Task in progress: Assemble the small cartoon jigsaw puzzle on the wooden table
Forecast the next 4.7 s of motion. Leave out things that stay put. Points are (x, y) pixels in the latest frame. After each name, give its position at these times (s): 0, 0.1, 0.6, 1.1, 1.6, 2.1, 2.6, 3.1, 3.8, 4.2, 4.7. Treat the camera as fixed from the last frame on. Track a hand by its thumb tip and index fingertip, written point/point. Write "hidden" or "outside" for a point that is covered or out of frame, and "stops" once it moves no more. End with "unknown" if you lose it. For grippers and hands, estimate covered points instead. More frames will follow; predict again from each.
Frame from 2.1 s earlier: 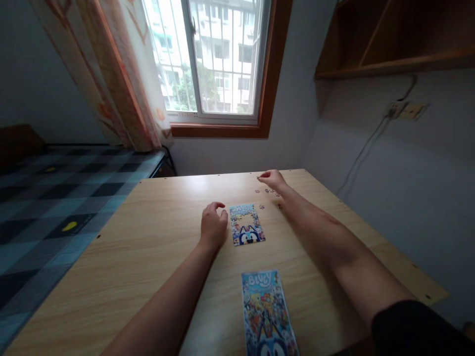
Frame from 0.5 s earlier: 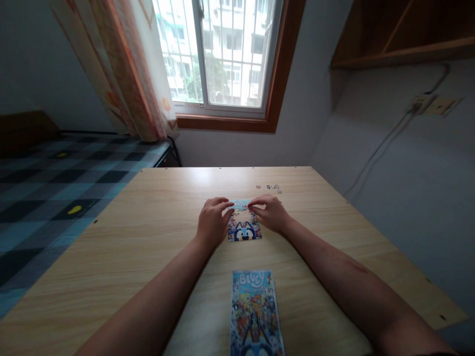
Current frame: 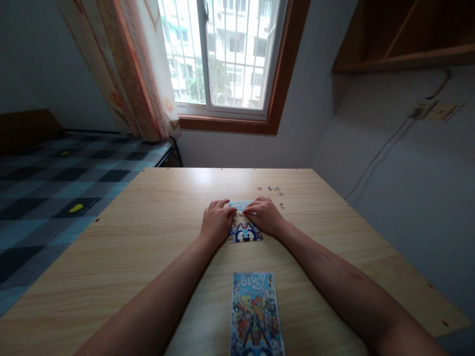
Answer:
left hand: (233, 213)/(237, 212) (233, 213)/(236, 213) (233, 213)/(236, 213) (237, 215)/(240, 213) (238, 216)/(241, 214) (239, 216)/(241, 212) (242, 218)/(243, 213) (241, 215)/(241, 213) (211, 195)/(215, 209) (209, 200)/(211, 215) (212, 205)/(203, 213)
right hand: (244, 214)/(242, 216) (244, 214)/(242, 216) (245, 214)/(242, 216) (246, 213)/(242, 214) (251, 206)/(247, 206) (247, 211)/(245, 213) (248, 211)/(247, 212) (259, 195)/(256, 196) (302, 182)/(295, 194) (293, 189)/(289, 197) (287, 188)/(284, 191)

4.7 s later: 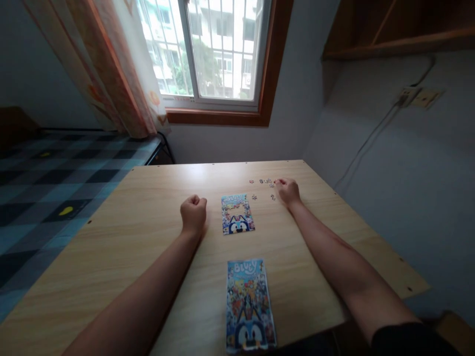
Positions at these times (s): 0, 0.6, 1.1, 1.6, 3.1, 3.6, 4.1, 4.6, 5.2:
small multicolored jigsaw piece: (255, 197) (255, 197) (255, 197) (255, 197) (255, 197) (255, 197) (256, 201) (256, 202) (239, 204)
left hand: (204, 203)/(195, 211) (206, 201)/(197, 211) (209, 199)/(198, 210) (196, 192)/(200, 206) (205, 204)/(207, 208) (207, 204)/(209, 208) (207, 204)/(209, 209) (208, 205)/(211, 209) (236, 212)/(237, 206)
right hand: (277, 182)/(275, 185) (280, 182)/(278, 183) (280, 183)/(277, 183) (283, 183)/(279, 181) (257, 201)/(256, 201) (258, 201)/(257, 200) (256, 203)/(257, 201) (257, 202)/(256, 201) (239, 205)/(240, 202)

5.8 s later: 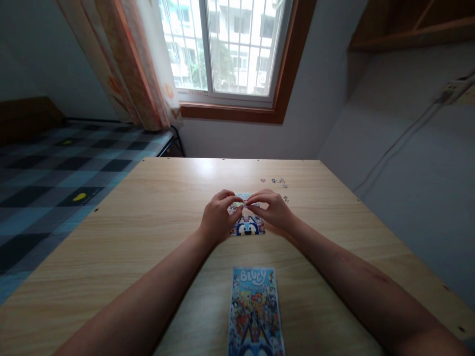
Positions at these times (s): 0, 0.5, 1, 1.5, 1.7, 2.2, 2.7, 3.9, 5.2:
small dark jigsaw piece: (273, 181) (273, 181) (273, 181) (273, 181) (273, 181) (273, 181) (273, 181) (273, 181) (273, 203)
left hand: (240, 206)/(244, 203) (231, 208)/(241, 201) (233, 210)/(243, 206) (229, 210)/(241, 206) (228, 209)/(241, 205) (230, 210)/(243, 205) (233, 209)/(244, 206) (217, 198)/(221, 186) (223, 199)/(230, 191)
right hand: (247, 206)/(246, 206) (247, 210)/(245, 210) (245, 210)/(243, 211) (247, 210)/(242, 210) (258, 195)/(252, 193) (302, 185)/(296, 178) (295, 186)/(288, 181) (284, 199)/(269, 193) (274, 202)/(275, 202)

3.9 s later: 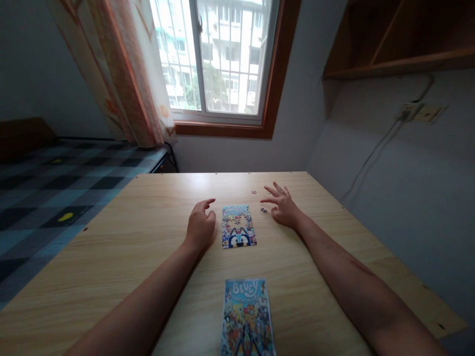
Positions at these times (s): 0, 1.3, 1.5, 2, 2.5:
small dark jigsaw piece: (264, 210) (265, 214) (254, 210) (243, 219) (241, 220)
left hand: (211, 212)/(215, 200) (217, 213)/(224, 205) (231, 216)/(234, 211) (242, 223)/(242, 219) (239, 222)/(240, 219)
right hand: (276, 211)/(261, 205) (266, 214)/(267, 214) (255, 214)/(256, 213) (244, 221)/(244, 217) (244, 222)/(241, 224)

